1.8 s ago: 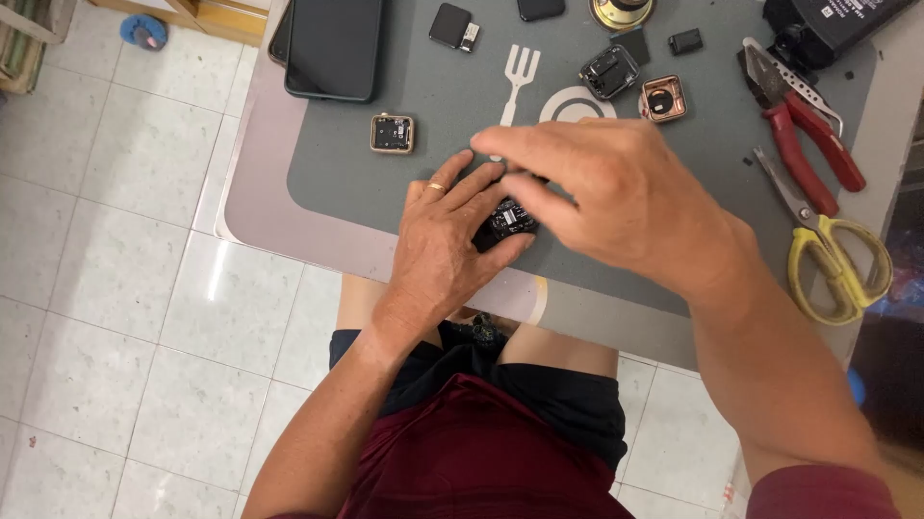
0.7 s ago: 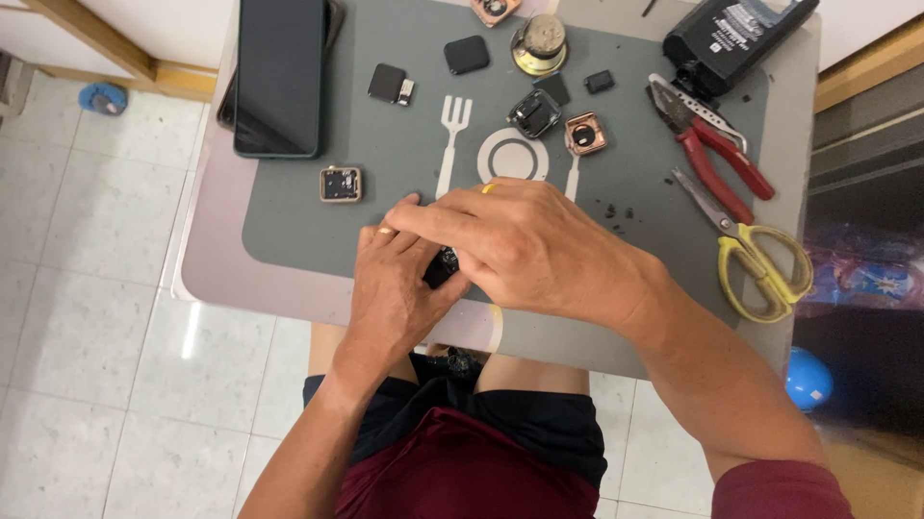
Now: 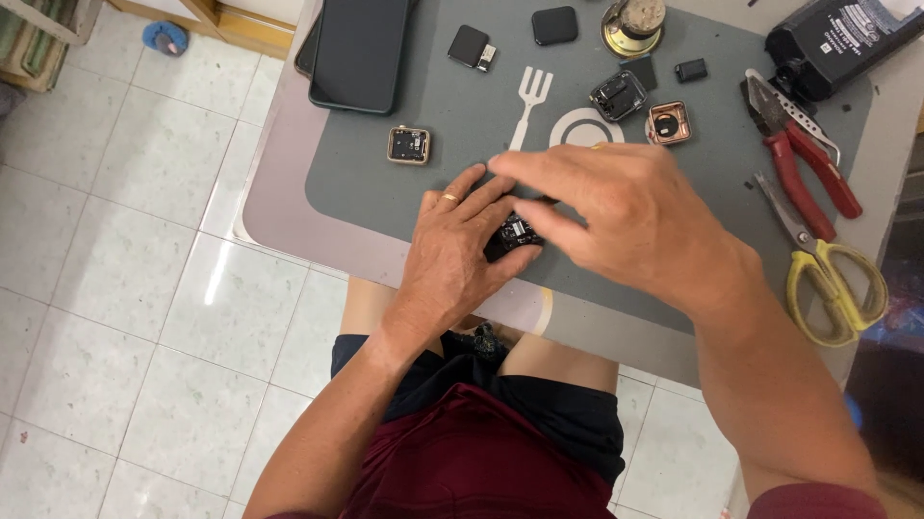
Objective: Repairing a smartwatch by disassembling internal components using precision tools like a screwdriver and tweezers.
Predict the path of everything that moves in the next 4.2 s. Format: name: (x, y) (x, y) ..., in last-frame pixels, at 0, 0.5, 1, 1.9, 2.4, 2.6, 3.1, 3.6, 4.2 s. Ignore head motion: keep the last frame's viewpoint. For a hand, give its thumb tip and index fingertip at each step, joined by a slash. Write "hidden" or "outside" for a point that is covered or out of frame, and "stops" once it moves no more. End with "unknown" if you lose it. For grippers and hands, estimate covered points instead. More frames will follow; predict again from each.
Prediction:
left hand: (536, 243)/(518, 202) (537, 244)/(517, 202) (537, 245)/(516, 201) (538, 244)/(516, 200) (539, 239)/(518, 202) (541, 243)/(531, 195) (539, 237)/(524, 222) (545, 236)/(523, 220) (539, 244)/(517, 201)
right hand: (526, 189)/(499, 162) (550, 193)/(490, 163) (552, 187)/(497, 152) (547, 168)/(514, 152) (523, 193)/(490, 172) (556, 196)/(479, 181) (561, 177)/(513, 167) (542, 184)/(501, 161) (564, 191)/(510, 143)

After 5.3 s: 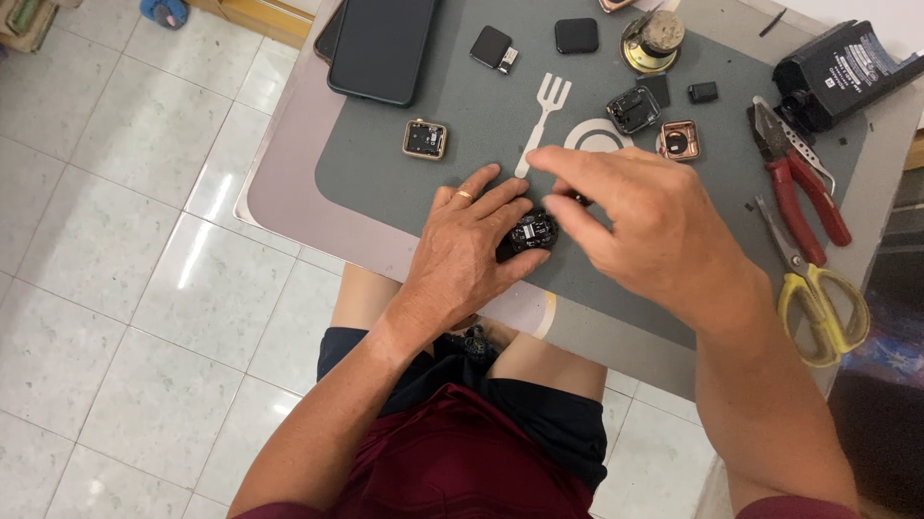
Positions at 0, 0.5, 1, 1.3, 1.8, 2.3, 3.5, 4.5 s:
black precision screwdriver: (580, 199) (562, 206) (568, 207) (570, 205) (569, 204) (557, 210) (561, 214) (566, 210)
right hand: (559, 186)/(537, 164) (551, 208)/(524, 154) (573, 204)/(523, 170) (573, 196)/(523, 166) (550, 198)/(525, 158) (561, 207)/(516, 165) (552, 213)/(527, 169) (572, 204)/(533, 169)

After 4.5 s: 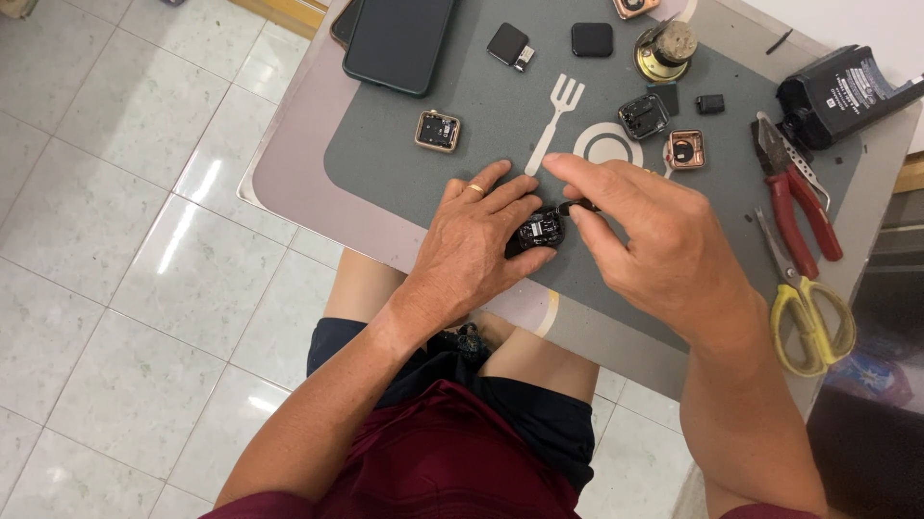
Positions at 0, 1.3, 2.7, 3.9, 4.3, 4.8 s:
black precision screwdriver: (580, 206) (579, 209) (576, 210) (632, 202) (752, 194) (853, 188)
opened black smartwatch with exposed circuitry: (537, 229) (537, 229) (538, 229) (539, 234) (568, 255) (574, 251)
left hand: (550, 250)/(536, 203) (550, 250)/(536, 202) (550, 250)/(534, 203) (549, 252)/(542, 210) (568, 276)/(573, 231) (569, 279)/(582, 224)
right hand: (585, 202)/(551, 164) (585, 207)/(548, 170) (590, 202)/(554, 169) (628, 196)/(631, 150) outside (820, 200)/(831, 228)

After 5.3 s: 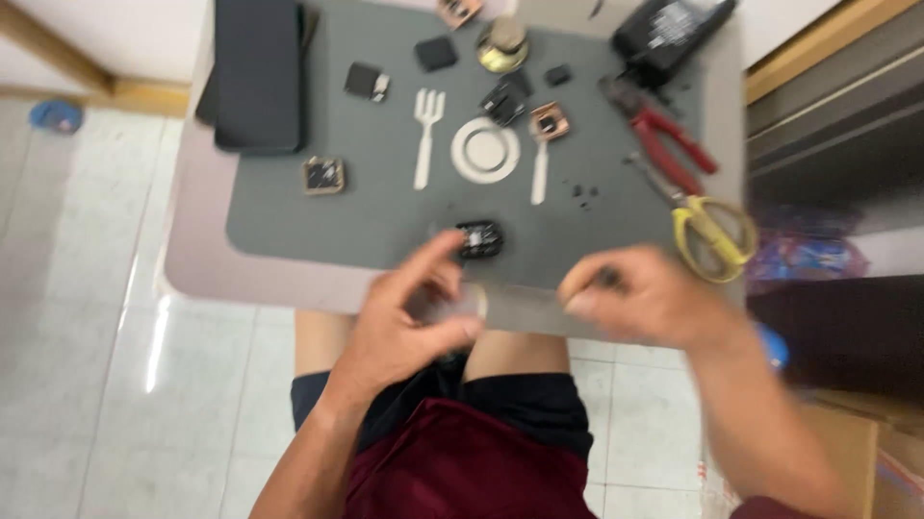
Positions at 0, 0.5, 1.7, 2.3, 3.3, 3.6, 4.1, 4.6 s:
black precision screwdriver: (608, 278) (539, 337) (638, 263) (524, 245) stops
curved metal tweezers: (567, 208) (453, 367) (445, 226) (439, 230) (452, 244) (450, 250) stops
left hand: (480, 328)/(455, 233) (487, 383)/(493, 355) (470, 232)/(470, 218) (466, 237)/(469, 228) (474, 240)/(475, 234) (476, 241)/(479, 234) stops
right hand: (572, 295)/(561, 288) (502, 354)/(503, 365) (618, 245)/(588, 238) (504, 256)/(486, 210) stops

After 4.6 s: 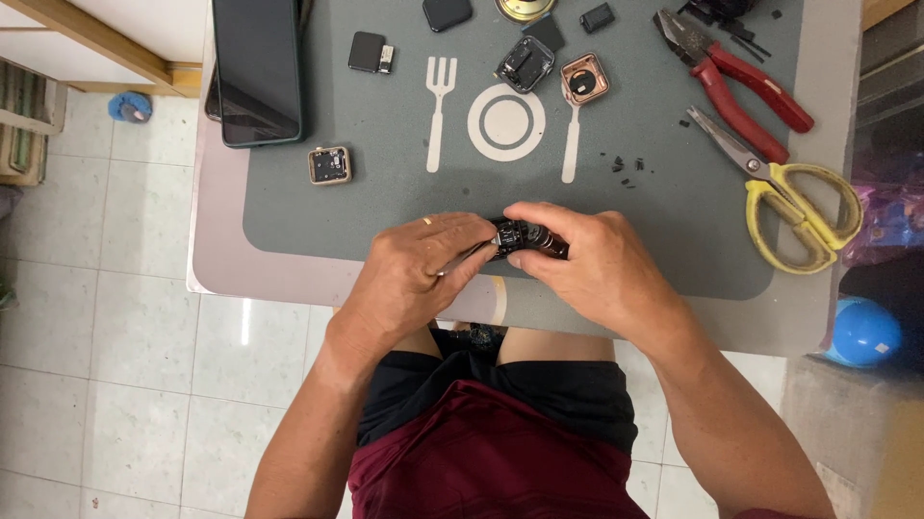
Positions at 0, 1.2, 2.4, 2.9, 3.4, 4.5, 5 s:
black precision screwdriver: (546, 241) (580, 238) (686, 291) (687, 291) (681, 267) (487, 248) (542, 335)
curved metal tweezers: (462, 258) (420, 222) outside outside (368, 210) (406, 202) (406, 202)
opened black smartwatch with exposed circuitry: (510, 236) (504, 234) (504, 234) (504, 234) (504, 234) (481, 243) (480, 231)
left hand: (496, 246)/(503, 234) (469, 219)/(468, 208) outside outside (385, 214)/(380, 196) (483, 265)/(471, 219) (487, 251)/(463, 207)
right hand: (527, 256)/(509, 207) (548, 246)/(535, 202) (697, 244)/(659, 217) (705, 243)/(660, 215) (734, 237)/(673, 206) (506, 181)/(496, 149) (520, 287)/(549, 291)

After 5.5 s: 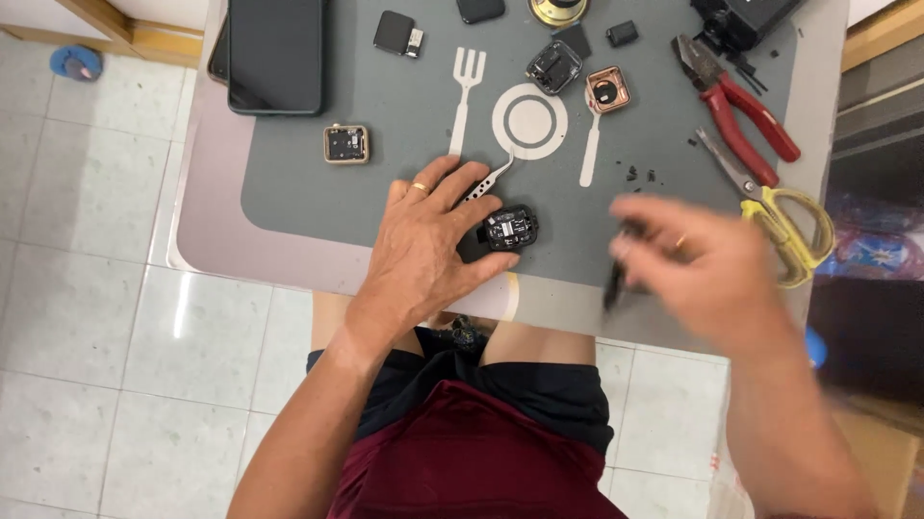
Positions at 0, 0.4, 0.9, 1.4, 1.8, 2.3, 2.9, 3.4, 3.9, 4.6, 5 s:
black precision screwdriver: (621, 265) (523, 187) (526, 205) hidden hidden hidden hidden hidden hidden hidden hidden
right hand: (618, 248)/(614, 205) (532, 159)/(545, 167) (527, 168)/(534, 178) (521, 166)/(526, 179) (515, 181)/(519, 185) (522, 182)/(492, 189) (508, 189)/(474, 180) (516, 189)/(477, 180) (498, 185)/(484, 170) (520, 190)/(476, 200) (510, 196)/(474, 188)

